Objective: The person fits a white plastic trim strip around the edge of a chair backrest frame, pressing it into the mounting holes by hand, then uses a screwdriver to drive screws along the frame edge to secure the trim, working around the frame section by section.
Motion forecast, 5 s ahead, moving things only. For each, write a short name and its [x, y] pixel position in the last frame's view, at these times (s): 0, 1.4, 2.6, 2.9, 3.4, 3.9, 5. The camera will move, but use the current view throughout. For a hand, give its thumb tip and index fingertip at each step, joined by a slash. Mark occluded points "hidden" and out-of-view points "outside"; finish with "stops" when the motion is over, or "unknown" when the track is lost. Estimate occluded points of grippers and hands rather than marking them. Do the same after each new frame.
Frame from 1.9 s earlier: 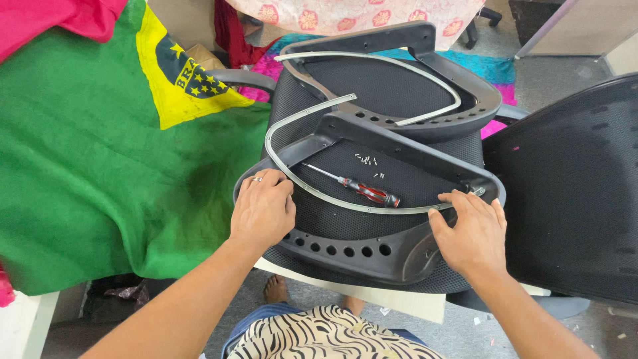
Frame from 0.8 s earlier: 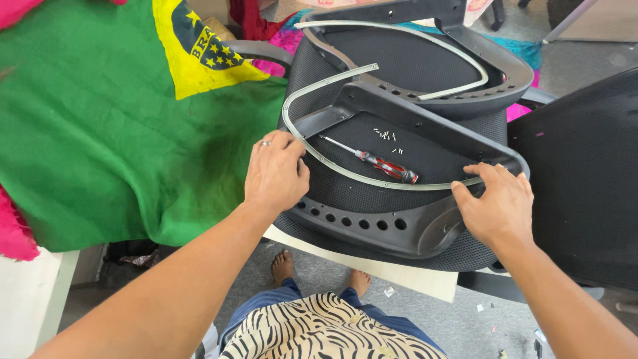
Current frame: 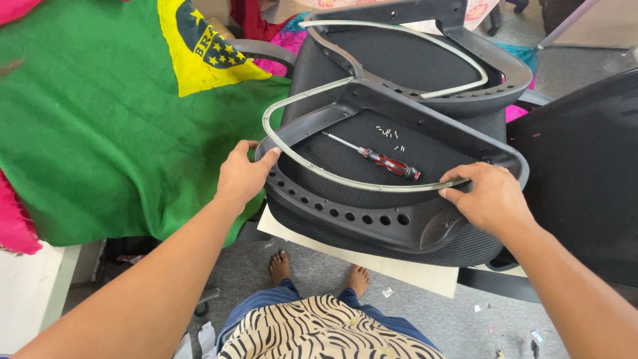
black plastic chair frame with a row of holes: [359, 225] [357, 244] [349, 254] [344, 251] [368, 233] [391, 76] [386, 116]
curved white plastic trim strip: [321, 173] [437, 68] [449, 48] stops
red and black screwdriver: [378, 159] [378, 159] [402, 158] [480, 160] [513, 140] [551, 117] [478, 160]
left hand: [275, 154]/[257, 148] [297, 128]/[292, 111] [269, 184]/[270, 158] [258, 182]/[265, 166] [275, 136]/[272, 147] [164, 25]/[248, 71] [278, 118]/[271, 128]
right hand: [443, 194]/[443, 183] [504, 149]/[502, 148] [429, 184]/[430, 159] [489, 181]/[505, 168] [597, 134]/[591, 151] [537, 133]/[528, 156] [481, 180]/[478, 199]

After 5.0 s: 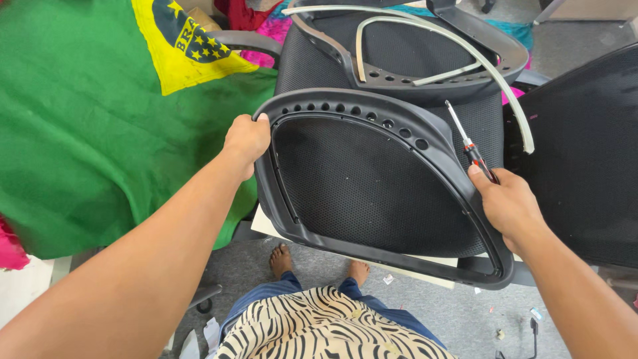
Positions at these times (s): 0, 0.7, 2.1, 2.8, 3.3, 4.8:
black plastic chair frame with a row of holes: [375, 108] [393, 88] [384, 92] [365, 94] [368, 92] [376, 88]
curved white plastic trim strip: [434, 29] [434, 29] [434, 29] [434, 29] [434, 29] [373, 65]
red and black screwdriver: [471, 150] [492, 132] [405, 185] [388, 188] stops
bunch of small silver screws: [384, 137] [384, 137] [384, 137] [377, 134] [367, 134] [367, 134]
left hand: [264, 115]/[258, 125] [279, 99]/[269, 103] [273, 106]/[269, 112] [271, 117]/[265, 122] [273, 115]/[267, 121] [281, 111]/[267, 120]
right hand: [475, 169]/[473, 189] [486, 153]/[494, 173] [427, 204]/[430, 188] [370, 158]/[387, 125] [433, 126]/[436, 118] [494, 151]/[500, 148]

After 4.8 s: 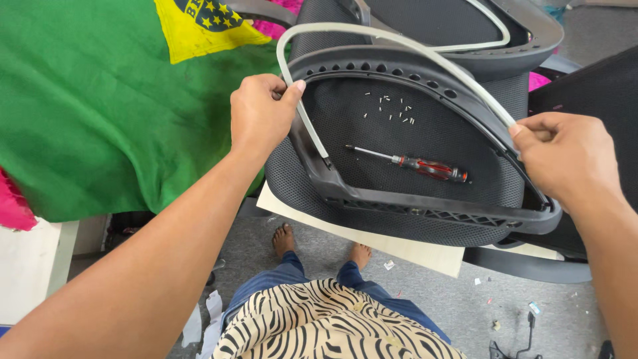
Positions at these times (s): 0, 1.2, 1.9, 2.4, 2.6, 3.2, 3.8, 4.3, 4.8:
curved white plastic trim strip: [399, 39] [392, 78] [390, 79] [393, 84] [394, 84] [392, 82] [391, 82] [391, 85] [396, 86]
left hand: [302, 83]/[287, 93] [319, 125]/[267, 96] [325, 150]/[294, 126] [330, 151]/[302, 134] [332, 150]/[300, 135] [332, 151]/[296, 131] [321, 136]/[304, 134] [320, 136]/[308, 134] [303, 104]/[310, 122]
right hand: [515, 133]/[521, 131] [505, 147]/[512, 141] [499, 146]/[510, 145] [444, 136]/[446, 133] [348, 166]/[348, 176] [335, 171]/[337, 181] [332, 169]/[335, 184] [333, 171]/[335, 185] [328, 157]/[325, 176]

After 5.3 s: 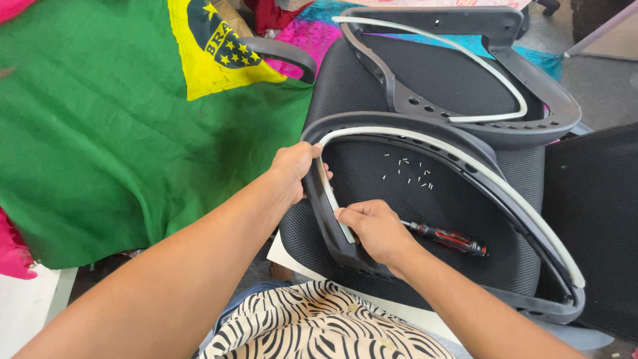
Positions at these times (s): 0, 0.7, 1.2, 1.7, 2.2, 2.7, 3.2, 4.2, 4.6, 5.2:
black plastic chair frame with a row of holes: [422, 126] [419, 136] [420, 136] [415, 138] [416, 132] stops
curved white plastic trim strip: [420, 137] [417, 150] [416, 153] [415, 151] stops
left hand: [317, 145]/[322, 157] [323, 150]/[326, 161] [324, 147]/[326, 162] [328, 145]/[324, 169] [325, 142]/[320, 164] [325, 141]/[320, 164] [324, 139]/[320, 162] [321, 136]/[314, 156] [322, 136]/[309, 157] [323, 136]/[301, 153]
right hand: [339, 214]/[337, 236] [352, 151]/[344, 137] [353, 147]/[343, 138] [349, 151]/[342, 145] [375, 150]/[373, 142] [383, 152]/[385, 150] [402, 154]/[401, 148] [446, 175]/[455, 173] [461, 184]/[467, 184] [489, 201]/[490, 194]

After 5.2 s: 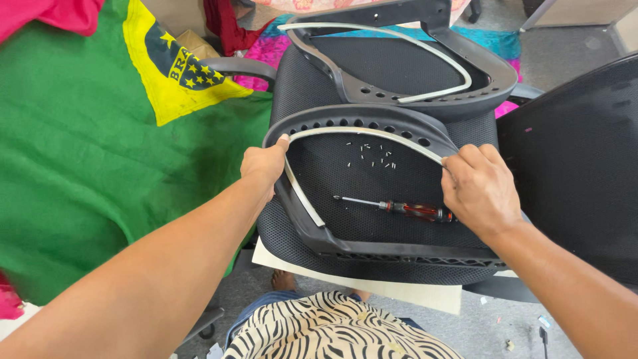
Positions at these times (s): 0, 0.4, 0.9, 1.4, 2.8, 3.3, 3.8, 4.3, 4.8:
red and black screwdriver: [397, 207] [397, 207] [397, 207] [397, 207] [397, 207] [397, 207] [499, 157] outside [599, 222]
left hand: [286, 136]/[271, 157] [287, 135]/[271, 154] [288, 137]/[272, 157] [289, 140]/[274, 159] [288, 137]/[273, 156] [289, 132]/[273, 149] [281, 132]/[268, 150] [485, 197]/[464, 211] [482, 201]/[486, 207]
right hand: [446, 170]/[445, 163] [460, 185]/[467, 179] [469, 193]/[480, 196] [503, 229]/[528, 245] [505, 223]/[517, 232] [428, 221]/[431, 193] [464, 189]/[464, 173] [576, 234]/[598, 223] [550, 231]/[568, 214]

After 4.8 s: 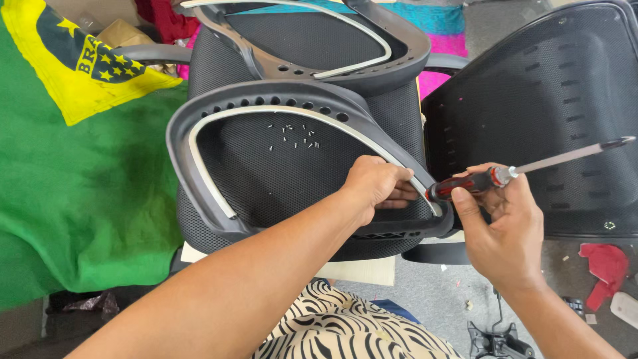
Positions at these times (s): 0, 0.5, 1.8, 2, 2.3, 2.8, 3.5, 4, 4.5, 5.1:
black plastic chair frame with a row of holes: [293, 94] [280, 95] [270, 95] [270, 98] [273, 100] [277, 102] [278, 104] [279, 103] [263, 101] [254, 103]
curved white plastic trim strip: [289, 110] [278, 112] [269, 112] [269, 114] [272, 116] [277, 120] [280, 121] [281, 120] [268, 117] [259, 117]
red and black screwdriver: [503, 176] [465, 144] [431, 125] [411, 117] [380, 97] [360, 86] [349, 73] [329, 68] [319, 61] [313, 65]
left hand: [409, 172]/[414, 177] [399, 169]/[408, 176] [342, 134]/[349, 139] [342, 135]/[351, 141] [342, 136]/[352, 142] [289, 124]/[304, 130] [227, 183]/[203, 136] [230, 181]/[200, 144] [232, 183]/[191, 143] [240, 182]/[200, 142]
right hand: [461, 191]/[475, 172] [430, 168]/[439, 152] [390, 147]/[400, 131] [378, 140]/[387, 125] [356, 126]/[364, 108] [342, 118]/[350, 100] [335, 106]/[346, 88] [314, 100]/[325, 79] [307, 90]/[313, 73] [306, 96]/[315, 80]

